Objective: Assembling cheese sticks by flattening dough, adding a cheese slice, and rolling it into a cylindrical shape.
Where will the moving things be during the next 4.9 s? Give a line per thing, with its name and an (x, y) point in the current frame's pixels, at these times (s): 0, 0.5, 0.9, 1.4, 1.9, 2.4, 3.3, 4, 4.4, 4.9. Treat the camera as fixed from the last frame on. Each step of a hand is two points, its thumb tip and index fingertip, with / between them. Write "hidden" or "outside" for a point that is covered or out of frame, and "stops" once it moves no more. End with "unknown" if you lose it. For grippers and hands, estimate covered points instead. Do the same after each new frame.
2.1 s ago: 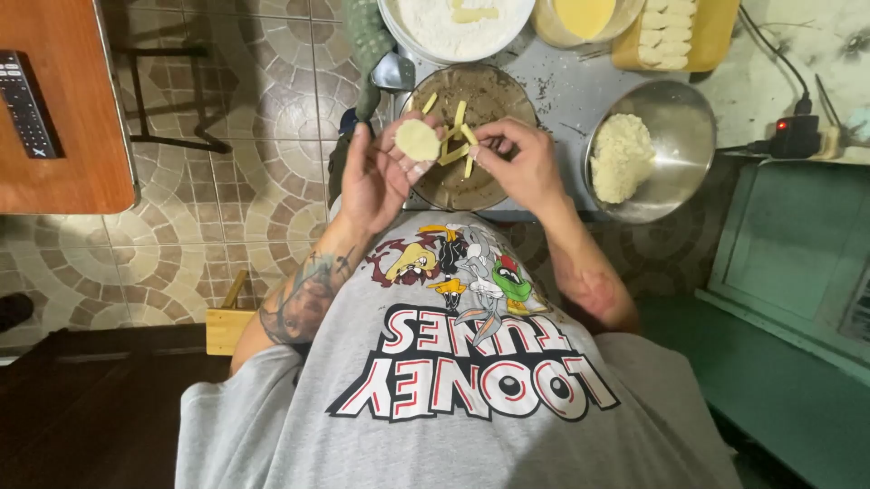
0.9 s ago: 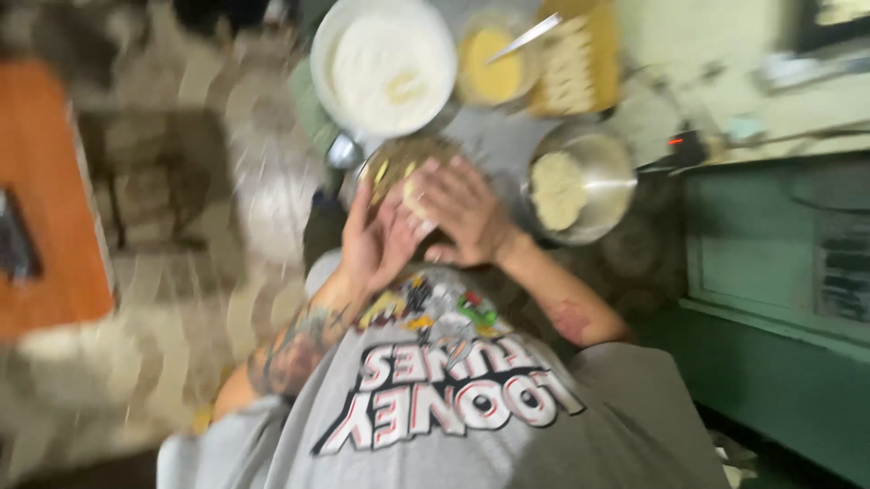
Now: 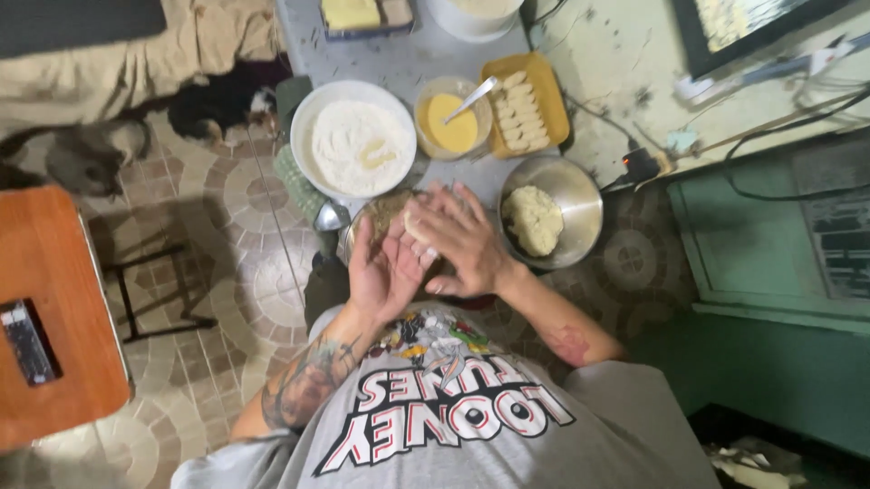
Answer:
small pale dough piece: (412, 225) (420, 222) (419, 220) (429, 229) (428, 234) (433, 243) (422, 250) (374, 230) (385, 234) (384, 236)
left hand: (361, 220)/(415, 201) (359, 225)/(417, 195) (370, 222)/(412, 188) (426, 237)/(422, 211) (429, 236)/(426, 216) (436, 240)/(438, 231) (319, 221)/(410, 157) (326, 208)/(397, 165) (318, 215)/(394, 166) (326, 219)/(401, 166)
right hand: (424, 291)/(406, 220) (425, 221)/(434, 205) (434, 226)/(438, 208) (438, 229)/(444, 208) (442, 230)/(441, 219) (443, 239)/(441, 226) (438, 256)/(433, 225) (391, 315)/(371, 233) (401, 239)/(409, 201) (387, 235)/(394, 198)

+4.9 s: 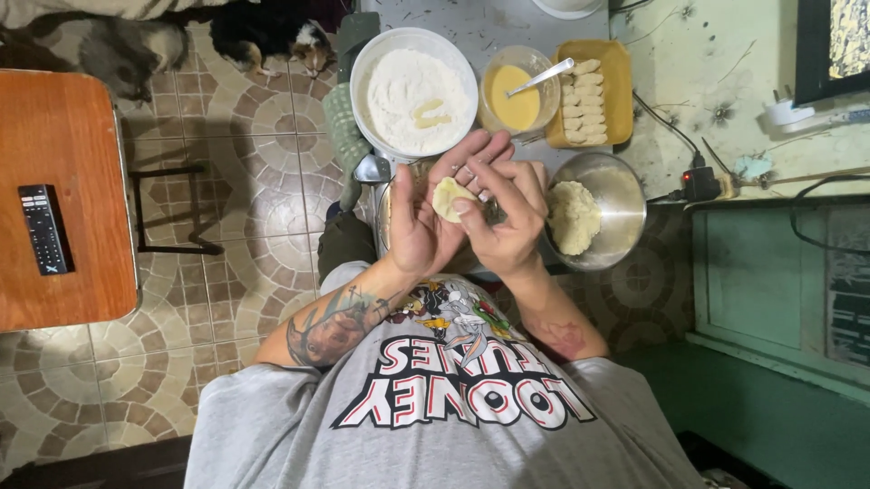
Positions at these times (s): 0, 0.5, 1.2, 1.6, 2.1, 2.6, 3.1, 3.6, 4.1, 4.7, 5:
small pale dough piece: (450, 200) (457, 197) (455, 194) (455, 193) (455, 192) (458, 194) (443, 183) (440, 178) (455, 189) stops
left hand: (394, 169)/(480, 131) (393, 169)/(484, 130) (389, 155)/(491, 120) (385, 153)/(475, 117) (387, 153)/(481, 117) (399, 163)/(488, 122) (392, 148)/(483, 116) (390, 148)/(479, 113) (383, 154)/(482, 108) (385, 154)/(486, 101) (389, 166)/(488, 110)
right hand: (457, 200)/(472, 162) (452, 200)/(468, 170) (453, 287)/(438, 189) (491, 277)/(486, 172) (478, 208)/(485, 161) (451, 193)/(463, 163) (442, 284)/(440, 184) (443, 291)/(436, 188) (463, 205)/(477, 186) (479, 198)/(494, 168) (466, 189)/(476, 175)

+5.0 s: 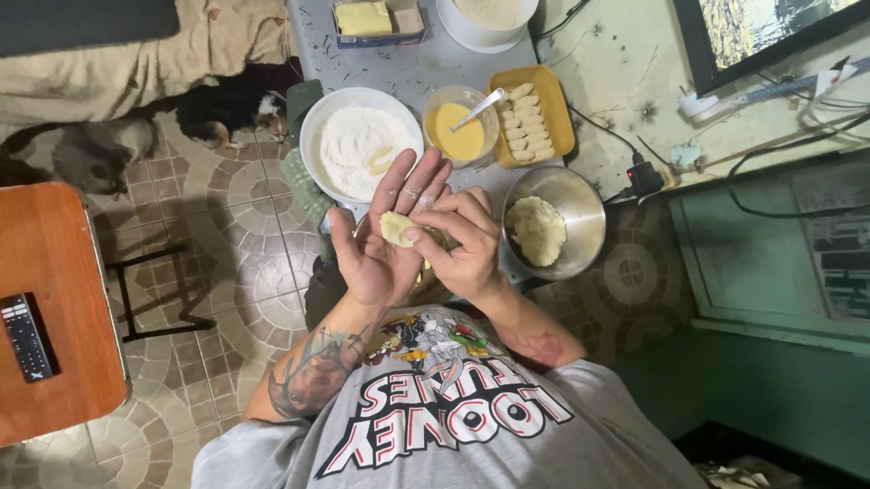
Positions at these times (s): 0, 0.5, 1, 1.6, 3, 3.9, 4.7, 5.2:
left hand: (326, 222)/(410, 154) (328, 218)/(411, 153) (329, 200)/(411, 149) (335, 198)/(408, 151) (344, 193)/(417, 149) (341, 193)/(416, 153) (338, 197)/(406, 154) (347, 194)/(399, 157)
right hand: (405, 228)/(412, 214) (400, 231)/(411, 206) (398, 327)/(371, 227) (403, 323)/(380, 223) (399, 338)/(375, 231) (397, 300)/(380, 206) (405, 243)/(417, 211) (406, 237)/(414, 216)

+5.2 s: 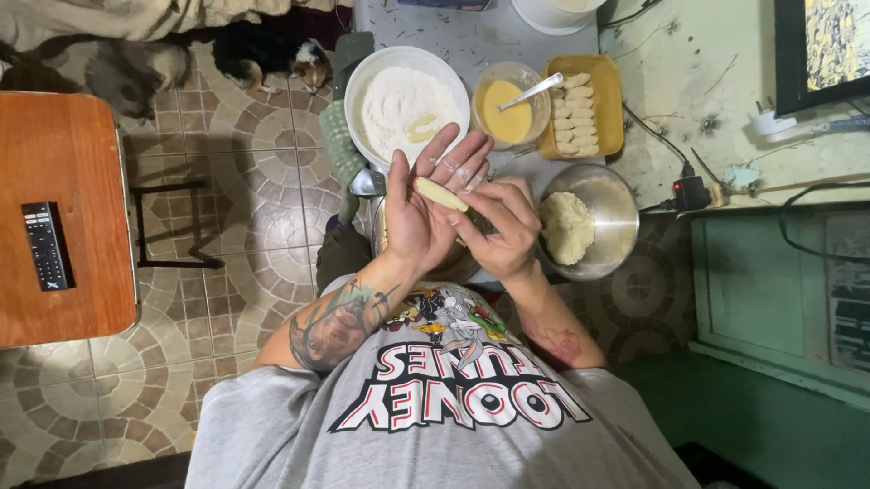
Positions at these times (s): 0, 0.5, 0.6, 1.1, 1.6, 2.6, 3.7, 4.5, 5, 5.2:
small pale dough piece: (440, 194) (443, 192) (447, 192) (451, 217) (452, 223) (456, 229) (467, 225) (482, 226) stops
left hand: (395, 156)/(454, 126) (409, 164)/(455, 139) (421, 169)/(455, 139) (456, 220)/(458, 199) (462, 230)/(463, 211) (467, 238)/(467, 220) (466, 233)/(469, 219) (469, 228)/(472, 223) (455, 229)/(463, 218) (458, 233)/(460, 217)
right hand: (447, 210)/(459, 190) (456, 205)/(459, 186) (465, 198)/(464, 184) (467, 229)/(470, 203) (470, 226)/(471, 221) (473, 230)/(475, 224) (478, 235)/(476, 215) (471, 228)/(471, 217) (472, 230)/(471, 212) (471, 239)/(470, 217)

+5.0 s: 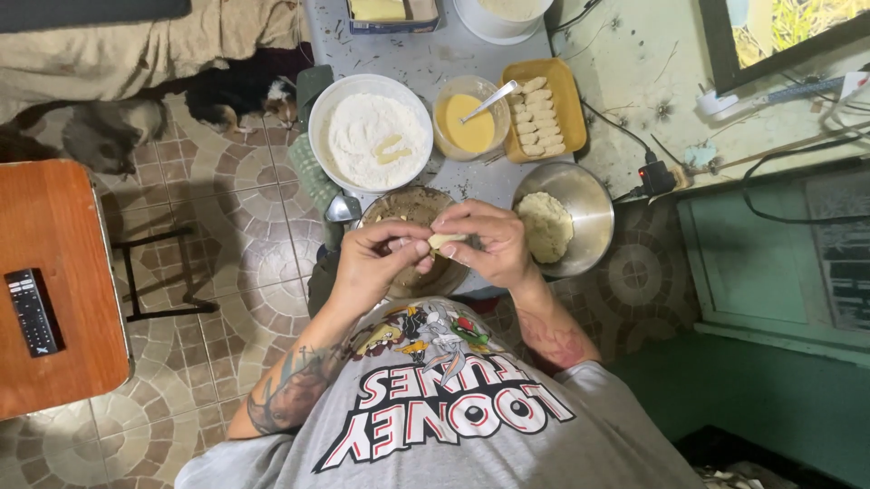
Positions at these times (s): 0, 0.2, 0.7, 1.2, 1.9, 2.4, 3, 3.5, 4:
small pale dough piece: (446, 239) (446, 246) (446, 241) (443, 239) (436, 230) (430, 231) (421, 234) (416, 238) (429, 238)
left hand: (424, 246)/(431, 234) (428, 249)/(428, 233) (433, 245)/(432, 231) (427, 242)/(424, 230) (421, 228)/(430, 199) (421, 234)/(429, 224) (429, 238)/(423, 222) (428, 242)/(425, 222) (426, 241)/(432, 229)

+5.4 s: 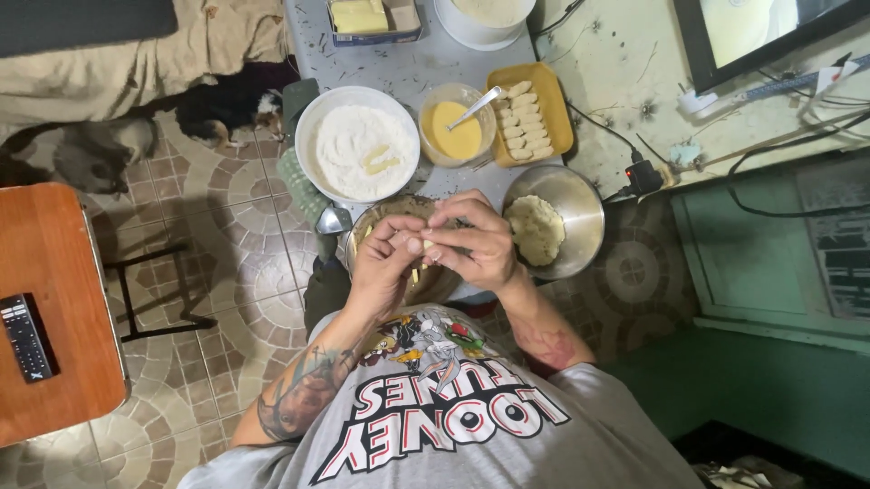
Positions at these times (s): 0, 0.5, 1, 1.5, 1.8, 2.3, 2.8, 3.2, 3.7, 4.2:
small pale dough piece: (428, 244) (448, 221) (435, 233) (433, 235) (427, 233) (411, 236) (415, 250) (422, 236) stops
left hand: (421, 238)/(422, 220) (446, 265)/(429, 203) (449, 244)/(445, 217) (432, 245)/(432, 227) (426, 240)/(426, 224) (423, 235)/(419, 219) (426, 254)/(413, 223) (417, 237)/(408, 219) (421, 237)/(419, 228) (422, 239)/(420, 230)
right hand: (426, 251)/(425, 237) (462, 220)/(447, 214) (456, 228)/(438, 237) (433, 241)/(437, 228) (427, 236)/(430, 228) (428, 244)/(421, 227) (431, 243)/(426, 237) (437, 240)/(421, 225) (421, 242)/(422, 236) (422, 243)/(424, 240)

